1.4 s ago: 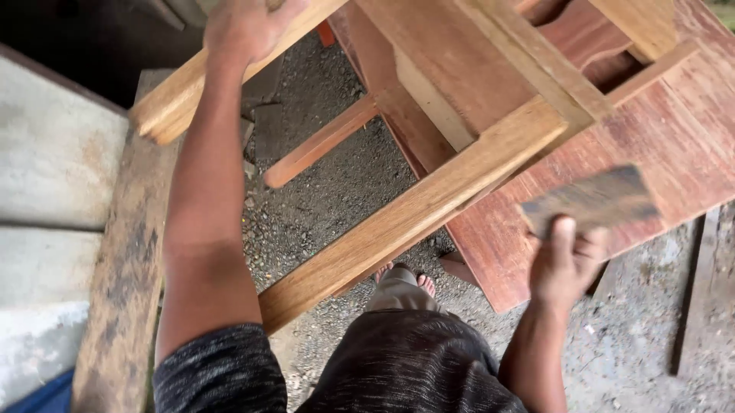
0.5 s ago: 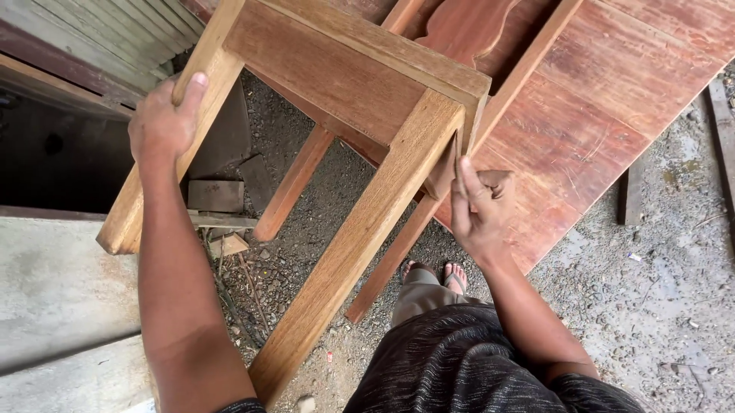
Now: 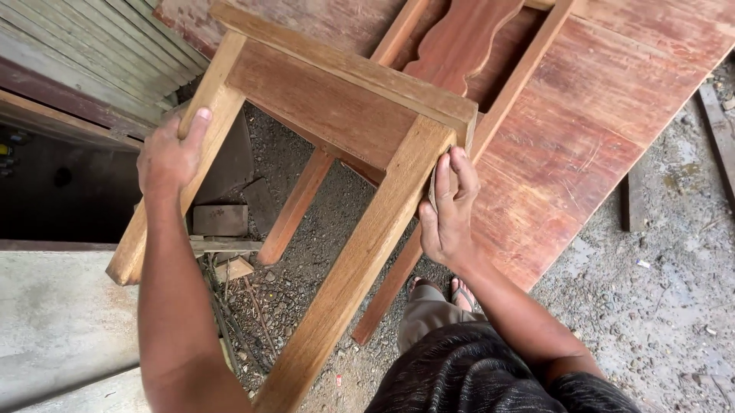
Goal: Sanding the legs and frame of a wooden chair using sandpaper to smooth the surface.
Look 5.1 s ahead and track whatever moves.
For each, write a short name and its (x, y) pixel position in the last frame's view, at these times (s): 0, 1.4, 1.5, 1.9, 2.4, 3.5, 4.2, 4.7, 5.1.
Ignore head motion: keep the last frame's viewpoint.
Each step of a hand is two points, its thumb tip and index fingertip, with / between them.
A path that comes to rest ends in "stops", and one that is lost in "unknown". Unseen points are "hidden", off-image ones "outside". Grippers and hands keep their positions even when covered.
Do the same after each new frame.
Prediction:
folded piece of sandpaper: (436, 184) (439, 196) (445, 207) (446, 205) (447, 208) (440, 189) (445, 212) (420, 212) (424, 219)
left hand: (204, 109)/(183, 122) (204, 113)/(186, 134) (203, 111)/(188, 136) (203, 112)/(189, 136) (202, 111)/(186, 136) (207, 110)/(195, 148) stops
right hand: (425, 207)/(443, 164) (432, 210)/(445, 177) (438, 213)/(451, 185) (437, 212)/(447, 185) (438, 216)/(450, 187) (436, 207)/(449, 176) (441, 218)/(454, 193) (419, 224)/(433, 197) (422, 229)/(434, 203)

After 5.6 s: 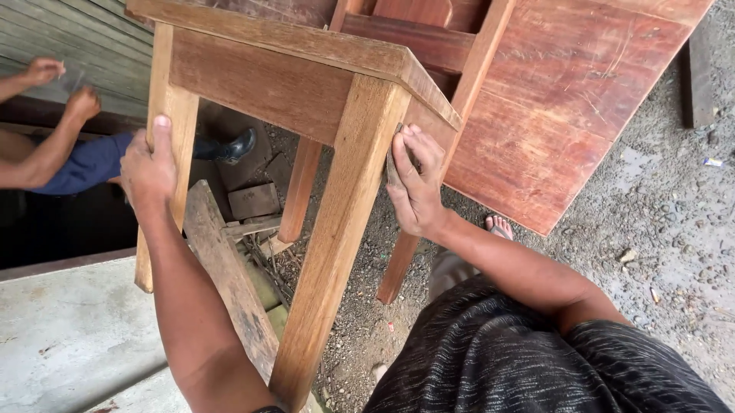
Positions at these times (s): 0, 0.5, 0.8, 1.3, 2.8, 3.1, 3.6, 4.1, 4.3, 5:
folded piece of sandpaper: (393, 163) (403, 160) (427, 166) (407, 167) hidden hidden (430, 163) (437, 161) (409, 174) (421, 169)
right hand: (393, 177)/(400, 144) (403, 174)/(411, 141) (425, 178)/(431, 147) (408, 185)/(418, 149) (434, 169)/(446, 140) (419, 177)/(431, 142) (425, 178)/(439, 145) (431, 170)/(446, 139) (405, 190)/(424, 147) (410, 186)/(437, 137)

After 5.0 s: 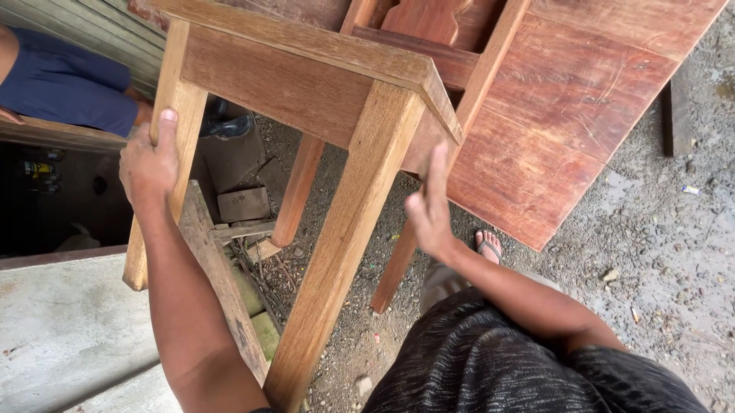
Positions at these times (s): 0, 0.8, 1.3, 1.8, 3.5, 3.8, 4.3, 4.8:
wooden chair: (314, 95) (310, 92) (307, 89) (308, 90) (344, 224) (344, 224) (361, 199) (351, 227)
folded piece of sandpaper: (425, 178) (425, 168) (425, 162) (417, 163) (572, 275) (578, 222) (564, 179) (458, 217)
left hand: (165, 108)/(165, 148) (165, 109)/(168, 145) (165, 109)/(167, 140) (166, 109)/(169, 145) (275, 307)/(268, 242) (331, 350)/(288, 294) (353, 254)/(306, 243) (358, 246)/(304, 237)
right hand: (413, 194)/(442, 148) (410, 195)/(446, 146) (404, 205)/(440, 148) (392, 200)/(427, 153) (568, 279)/(601, 268) (577, 226)/(589, 214) (561, 182)/(564, 169) (461, 220)/(446, 214)

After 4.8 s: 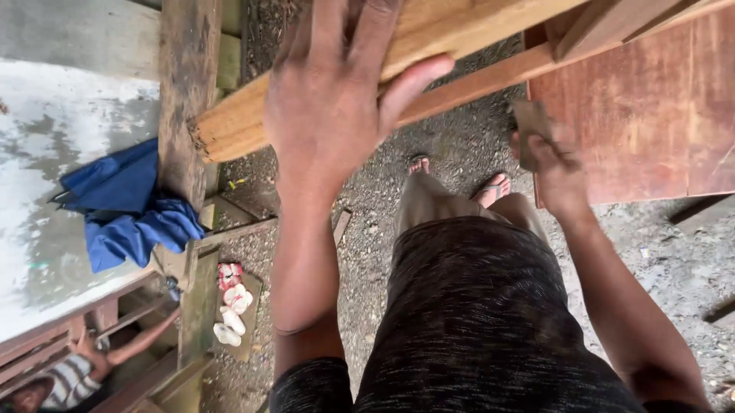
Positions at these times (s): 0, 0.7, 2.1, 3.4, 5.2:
wooden chair: (425, 34) (487, 78) (531, 13) (409, 50) (392, 63)
folded piece of sandpaper: (532, 133) (481, 126) (417, 122) (417, 96) (393, 112)
left hand: (454, 67)/outside (262, 199)/(224, 118) (310, 159)/(320, 129) (296, 127)/(271, 64) (287, 56)/(287, 49)
right hand: (532, 139)/(525, 118) (460, 120)/(491, 93) (408, 145)/(411, 112) (420, 136)/(422, 87) (400, 154)/(390, 103)

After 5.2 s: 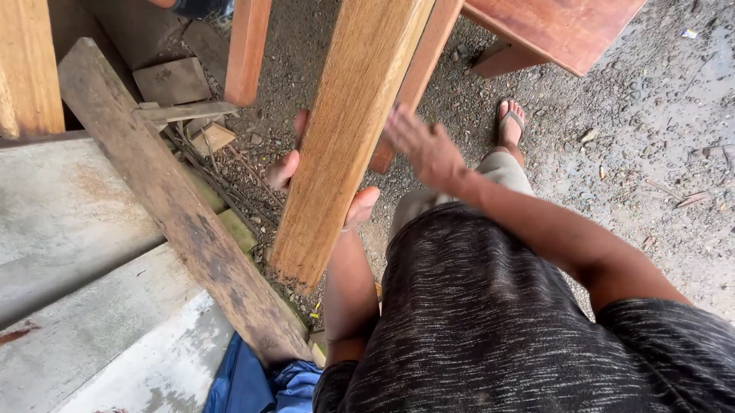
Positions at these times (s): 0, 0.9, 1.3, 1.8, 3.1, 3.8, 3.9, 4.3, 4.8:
wooden chair: (356, 92) (347, 114) (341, 116) (341, 77) (357, 54) (351, 61) (351, 58) (352, 53) (355, 62)
folded piece of sandpaper: (393, 124) (404, 165) (433, 149) (413, 124) (407, 139) (435, 69) (437, 61) (423, 114) (393, 139)
left hand: (289, 149)/(288, 136) (299, 157)/(284, 131) (365, 176)/(296, 155) (366, 196)/(279, 158) (361, 207)/(317, 168) (344, 179)/(302, 144) (343, 180)/(302, 148) (347, 193)/(311, 161) (347, 198)/(309, 162)
right hand: (430, 148)/(383, 121) (418, 168)/(399, 151) (452, 130)/(424, 130) (402, 127)/(419, 104) (395, 134)/(420, 115) (433, 52)/(440, 54) (436, 49)/(445, 47) (417, 130)/(425, 99) (427, 163)/(386, 144)

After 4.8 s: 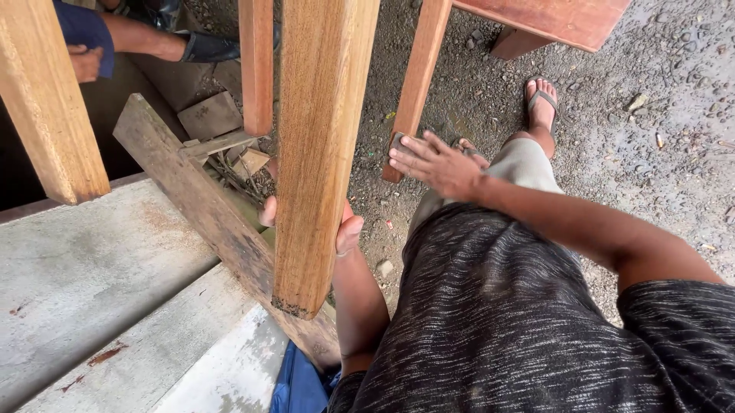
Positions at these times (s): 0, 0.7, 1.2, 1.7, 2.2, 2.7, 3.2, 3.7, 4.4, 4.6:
wooden chair: (324, 98) (321, 99) (315, 87) (316, 89) (307, 89) (307, 85) (324, 71) (321, 22) outside outside
folded piece of sandpaper: (397, 147) (425, 155) (457, 134) (416, 149) (440, 61) (439, 47) (474, 130) (524, 78) outside outside
left hand: (335, 224)/(297, 195) (354, 223)/(273, 200) (342, 225)/(267, 201) (341, 222)/(268, 201) (346, 228)/(277, 206) (340, 223)/(271, 205) (339, 219)/(272, 204) (344, 217)/(281, 204) (392, 72)/(394, 39) (529, 6)/outside
right hand: (436, 165)/(392, 153) (440, 145)/(413, 124) (467, 112)/(448, 104) (416, 142)/(417, 129) (437, 57)/(445, 44) (441, 34)/(449, 19) (490, 113)/(471, 111) (579, 37)/(538, 55) outside outside

